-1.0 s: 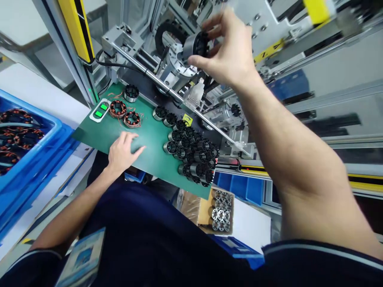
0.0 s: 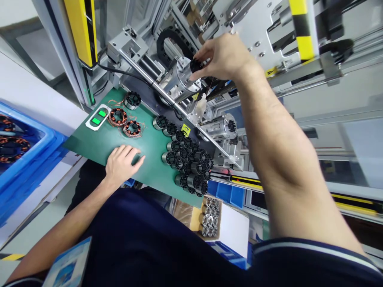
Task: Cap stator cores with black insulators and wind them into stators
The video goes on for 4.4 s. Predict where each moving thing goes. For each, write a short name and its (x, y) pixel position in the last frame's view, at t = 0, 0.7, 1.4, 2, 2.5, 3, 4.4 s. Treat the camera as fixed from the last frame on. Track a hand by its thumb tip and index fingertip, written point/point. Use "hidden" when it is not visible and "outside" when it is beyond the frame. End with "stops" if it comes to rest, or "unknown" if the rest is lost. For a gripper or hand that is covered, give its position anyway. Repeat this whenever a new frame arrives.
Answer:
left hand: (142, 155)/(139, 155) (141, 154)/(138, 155) (137, 153)/(137, 157) (139, 150)/(133, 152) (139, 151)/(134, 148) (161, 184)/(154, 178) (249, 239)/(247, 230)
right hand: (192, 84)/(195, 60) (177, 20)/(165, 40) (224, 99)/(226, 97) (204, 183)/(208, 181) (209, 200)/(217, 198) unknown

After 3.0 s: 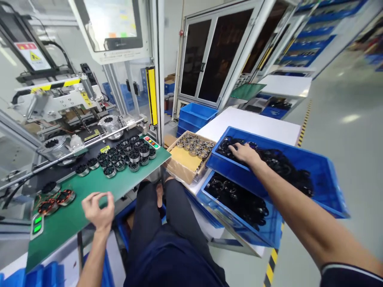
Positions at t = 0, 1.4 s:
left hand: (112, 189)/(108, 194) (195, 131)/(193, 129)

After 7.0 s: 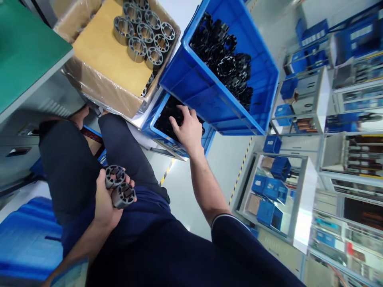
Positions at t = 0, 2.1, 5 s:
pair of steel stator cores: (119, 186) (41, 207) hidden
black plastic insulator cap: hidden (82, 220) (47, 211)
left hand: (108, 166)/(123, 172) (20, 224)/(60, 171) unknown
right hand: (171, 117)/(175, 110) (73, 213)/(24, 203) (58, 233)/(30, 200)

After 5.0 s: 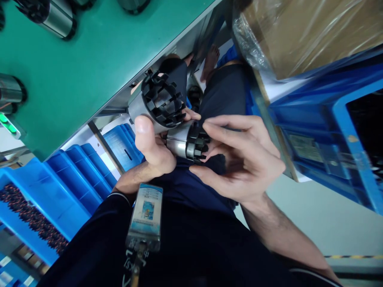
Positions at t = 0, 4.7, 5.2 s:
pair of steel stator cores: hidden (243, 129) (180, 145)

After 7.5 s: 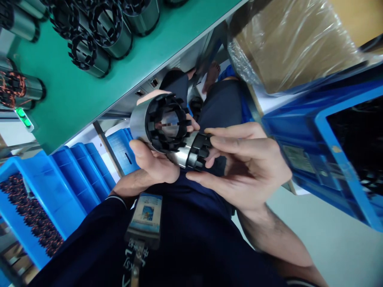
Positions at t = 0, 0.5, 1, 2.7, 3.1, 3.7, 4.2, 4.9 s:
pair of steel stator cores: hidden (167, 121) (180, 111) hidden (194, 151) (212, 145) (188, 138) (197, 147)
black plastic insulator cap: hidden (177, 109) (187, 92) hidden hidden hidden hidden hidden
black plastic insulator cap: (200, 151) (191, 146) (192, 135) hidden hidden hidden hidden hidden
black plastic insulator cap: hidden hidden hidden hidden outside outside (208, 143) (215, 147)
black plastic insulator cap: hidden hidden hidden hidden hidden outside (236, 171) (224, 172)
right hand: (182, 176)/(217, 137) (185, 165)/(197, 123) (184, 160)/(201, 126) (361, 122)/(369, 98) (377, 127)/(366, 112) outside (203, 169)/(218, 125) (195, 169)/(225, 127)

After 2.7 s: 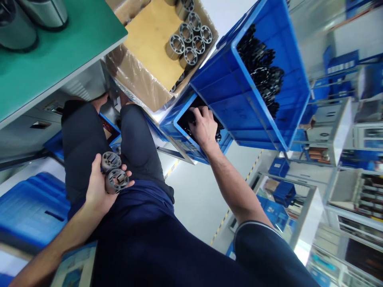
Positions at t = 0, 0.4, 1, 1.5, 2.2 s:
pair of steel stator cores: hidden (114, 174) (112, 170) (76, 179) (93, 180)
black plastic insulator cap: hidden (197, 122) (209, 125) (96, 175) (103, 176)
black plastic insulator cap: hidden hidden (212, 130) (120, 190) (113, 195)
right hand: (190, 121)/(187, 111) (193, 123)/(188, 117) (198, 126)/(200, 119) (105, 198)/(92, 160) (101, 201)/(95, 162)

